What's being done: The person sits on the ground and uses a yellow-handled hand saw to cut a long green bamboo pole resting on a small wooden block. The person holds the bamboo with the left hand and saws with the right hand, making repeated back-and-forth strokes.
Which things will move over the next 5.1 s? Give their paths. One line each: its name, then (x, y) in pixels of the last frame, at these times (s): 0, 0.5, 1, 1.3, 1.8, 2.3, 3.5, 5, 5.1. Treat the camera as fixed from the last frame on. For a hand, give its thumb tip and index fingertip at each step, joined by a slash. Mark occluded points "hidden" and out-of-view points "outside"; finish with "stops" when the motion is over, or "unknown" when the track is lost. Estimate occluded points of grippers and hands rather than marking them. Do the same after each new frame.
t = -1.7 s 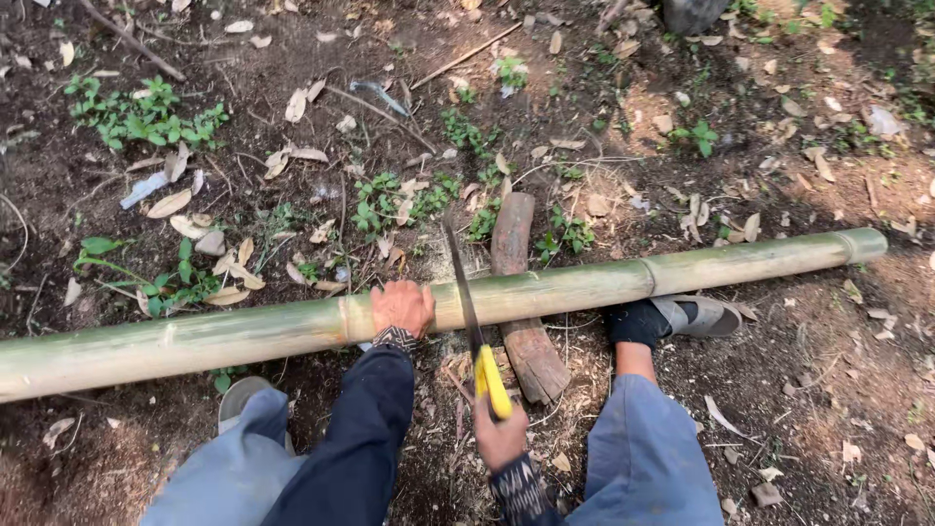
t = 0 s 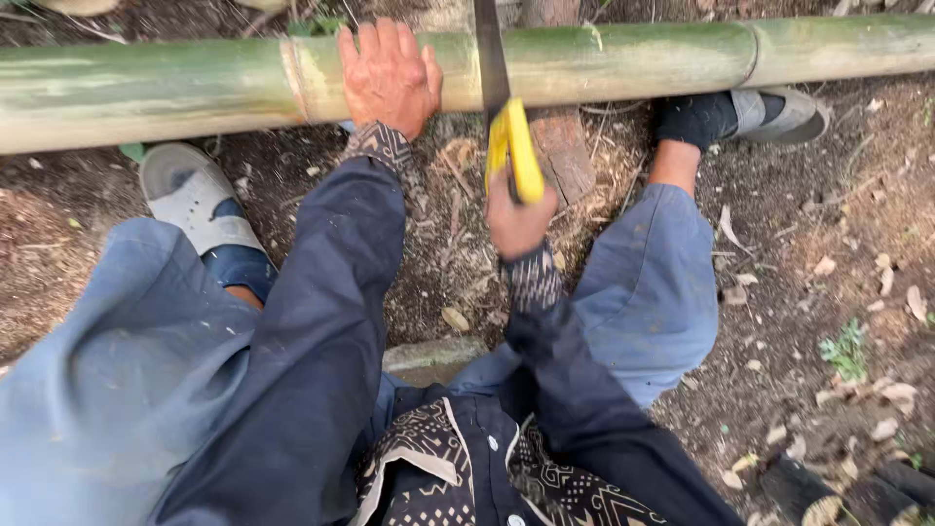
yellow-handled hand saw: (498, 99) (501, 153) (504, 146) (510, 128) (506, 124) (508, 111) (507, 184) (509, 170) (508, 200)
long green bamboo pole: (446, 75) (450, 66) (453, 58) (458, 65) (456, 74) (456, 79) (454, 66) (456, 64) (458, 59)
right hand: (499, 169)/(500, 179) (497, 223)/(503, 222) (501, 219)/(505, 220) (499, 207)/(503, 204) (501, 197)/(505, 197) (501, 194)/(507, 197) (499, 244)/(504, 236) (497, 242)/(503, 236) (501, 261)/(502, 262)

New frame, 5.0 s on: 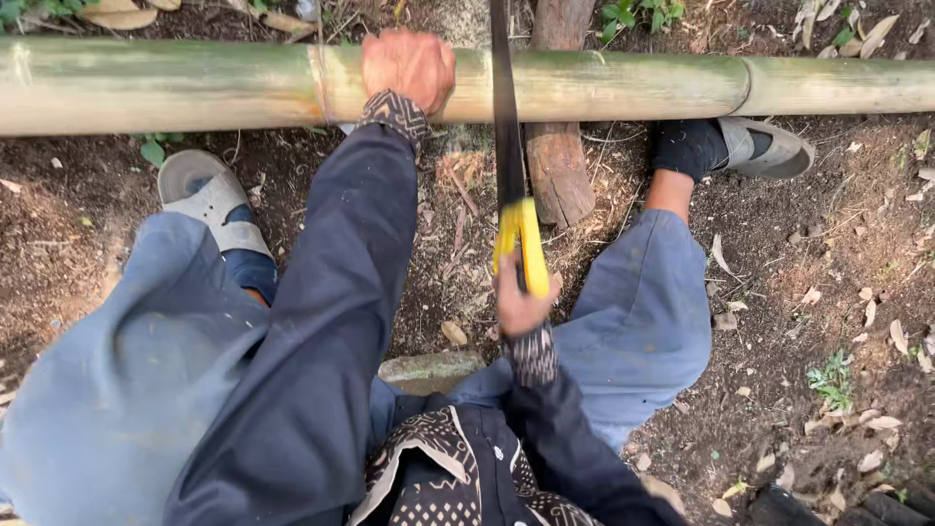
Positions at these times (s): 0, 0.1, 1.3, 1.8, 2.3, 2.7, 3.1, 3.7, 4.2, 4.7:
yellow-handled hand saw: (511, 184) (511, 213) (508, 116) (512, 142) (506, 161) (517, 201) (488, 211) (528, 271) (559, 200) (543, 199)
long green bamboo pole: (462, 85) (464, 80) (462, 89) (457, 77) (459, 92) (463, 76) (450, 215) (421, 176) (455, 90) (450, 88)
left hand: (441, 48)/(424, 67) (437, 47)/(422, 67) (445, 48)/(420, 63) (443, 44)/(422, 70) (441, 58)/(423, 70) (447, 40)/(426, 50) (440, 193)/(422, 194) (402, 135)/(376, 160) (442, 64)/(406, 62) (433, 48)/(397, 59)
right hand: (500, 253)/(506, 247) (503, 271)/(504, 272) (504, 172)/(514, 169) (507, 196)/(509, 197) (495, 220)/(502, 218) (508, 254)/(513, 249) (484, 269)/(489, 265) (555, 368)/(546, 343) (566, 296)/(557, 289) (553, 280)/(543, 276)

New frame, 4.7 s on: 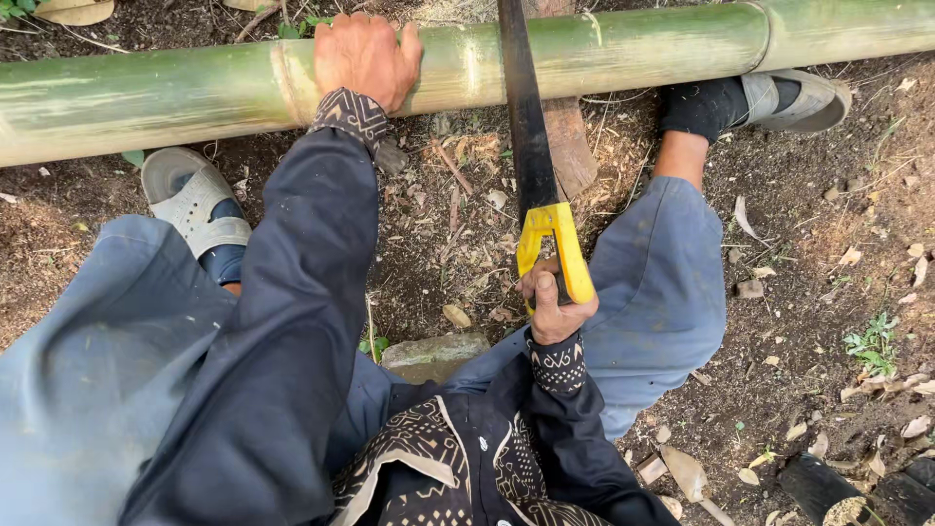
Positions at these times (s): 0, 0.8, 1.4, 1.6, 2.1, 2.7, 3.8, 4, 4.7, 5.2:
yellow-handled hand saw: (536, 184) (499, 166) (501, 38) (510, 201) (511, 202) (515, 204) (509, 183) (507, 21) (507, 122) (500, 17)
long green bamboo pole: (438, 67) (438, 58) (444, 46) (447, 53) (443, 53) (449, 46) (448, 42) (454, 44) (447, 41) (448, 52)
left hand: (415, 26)/(380, 41) (418, 39)/(383, 24) (418, 8)/(392, 23) (417, 12)/(390, 30) (417, 13)/(389, 24) (419, 9)/(394, 16) (422, 2)/(396, 16) (426, 3)/(399, 21) outside/(398, 26) outside/(404, 31)
right hand: (548, 272)/(542, 266) (498, 241)/(507, 240) (499, 138)/(501, 139) (507, 255)/(516, 239) (506, 264)/(516, 250) (511, 267)/(519, 258) (509, 242)/(517, 233) (504, 101)/(510, 98) (503, 202)/(510, 196) (504, 94)/(511, 90)

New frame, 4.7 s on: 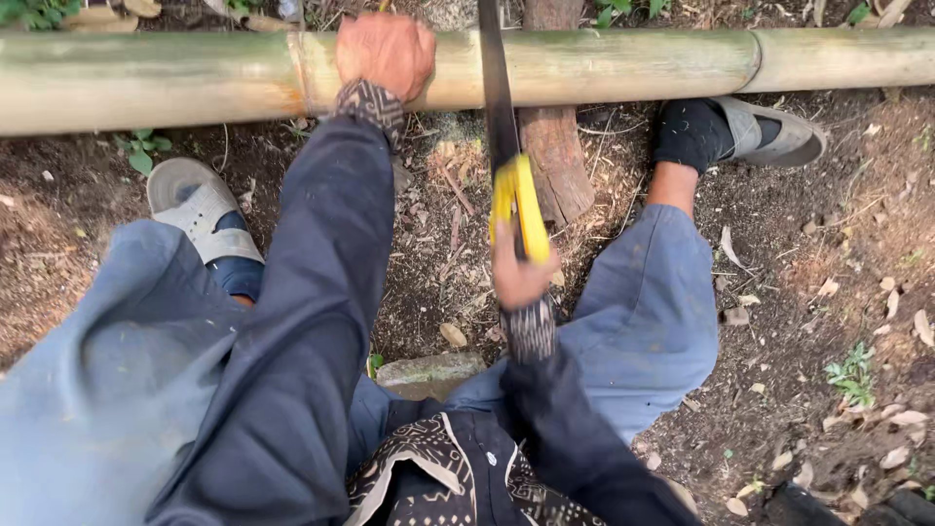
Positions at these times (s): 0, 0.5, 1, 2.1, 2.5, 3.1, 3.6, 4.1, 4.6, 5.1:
yellow-handled hand saw: (504, 146) (499, 50) (527, 195) (507, 172) (517, 205) (526, 211) (524, 210) (515, 184) (514, 153) (511, 102)
long green bamboo pole: (446, 70) (447, 80) (444, 85) (448, 72) (454, 79) (461, 84) (459, 88) (453, 83) (449, 51) (452, 66)
left hand: (420, 22)/(400, 54) (426, 26)/(406, 59) (423, 58)/(398, 47) (427, 38)/(401, 44) (426, 38)/(404, 54) (436, 45)/(411, 52) (433, 51)/(408, 56) (431, 48)/(411, 58) (431, 4)/(410, 23) (432, 18)/(410, 43)
right hand: (499, 222)/(505, 216) (501, 120)/(507, 117) (523, 268)/(528, 270) (502, 238)/(506, 242) (509, 272)/(514, 266) (519, 268)/(527, 265) (521, 276)/(525, 275) (510, 260)/(509, 262) (509, 230)/(511, 228) (504, 183)/(507, 186)

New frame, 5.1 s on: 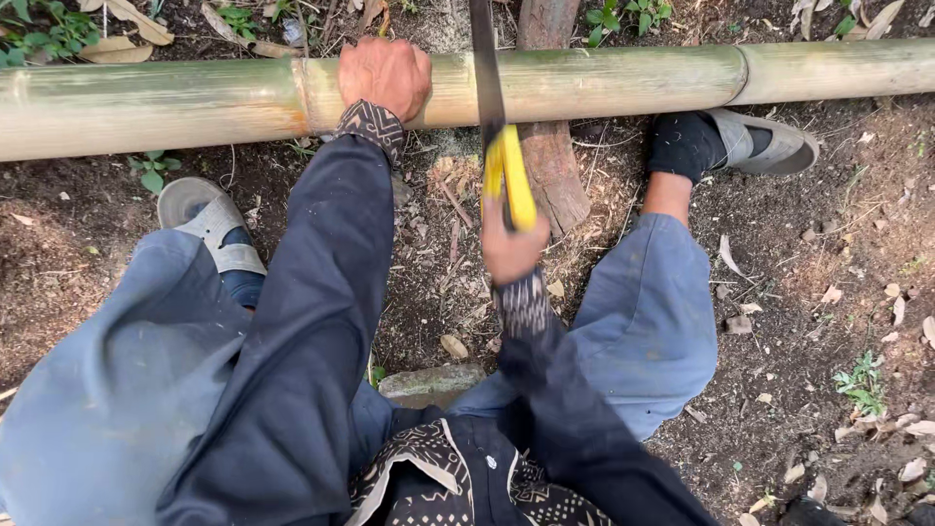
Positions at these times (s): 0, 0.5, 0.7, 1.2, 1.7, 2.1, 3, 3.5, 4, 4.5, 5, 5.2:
yellow-handled hand saw: (494, 120) (495, 81) (506, 213) (511, 200) (509, 186) (500, 83) (501, 160) (512, 193) (513, 219) (504, 219) (500, 213) (498, 154)
left hand: (421, 48)/(402, 71) (426, 59)/(403, 69) (422, 60)/(403, 68) (423, 61)/(402, 73) (427, 66)/(406, 80) (432, 67)/(409, 79) (426, 60)/(405, 77) (429, 77)/(407, 76) (423, 54)/(404, 71) (417, 47)/(400, 64) stops
right hand: (490, 195)/(494, 198) (489, 164)/(493, 170) (499, 274)/(503, 269) (507, 268)/(510, 267) (503, 259)/(508, 250) (502, 160)/(511, 164) (500, 230)/(504, 229) (507, 255)/(511, 252) (513, 281)/(519, 277) (499, 277)/(500, 279) (493, 277)/(500, 269) (498, 221)/(503, 217)

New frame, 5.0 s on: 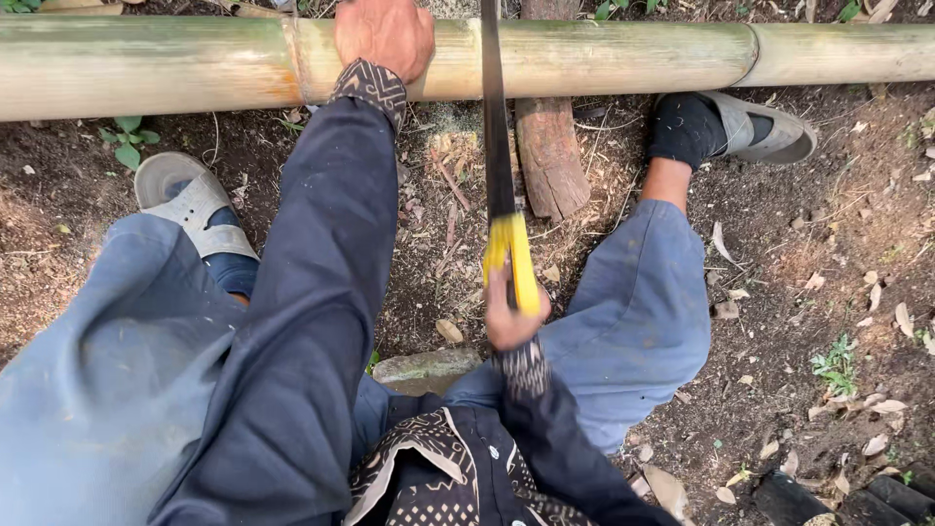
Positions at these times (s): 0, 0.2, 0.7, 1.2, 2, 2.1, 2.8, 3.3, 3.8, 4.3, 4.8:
yellow-handled hand saw: (501, 199) (501, 134) (500, 152) (505, 177) (485, 229) (485, 288) (497, 176) (513, 182) (529, 191) (546, 186) (516, 175)
long green bamboo pole: (444, 60) (439, 56) (442, 52) (443, 49) (451, 243) (446, 267) (440, 88) (455, 61) (438, 80) (456, 105) (448, 89)
left hand: (419, 4)/(402, 21) (416, 8)/(402, 31) (417, 17)/(398, 43) (419, 13)/(403, 41) (442, 227)/(425, 229) (435, 240)/(412, 242) (414, 50)/(392, 71) (432, 12)/(412, 25) (403, 20)/(373, 54) (434, 76)/(406, 75) (423, 45)/(396, 58)
right hand: (493, 265)/(499, 257) (499, 207)/(504, 203) (492, 226)/(497, 226) (503, 246)/(509, 236) (492, 275)/(503, 284) (489, 344)/(491, 347) (497, 237)/(500, 238) (508, 250)/(513, 244) (525, 260)/(533, 261) (538, 263)/(543, 265) (513, 251)/(522, 252)

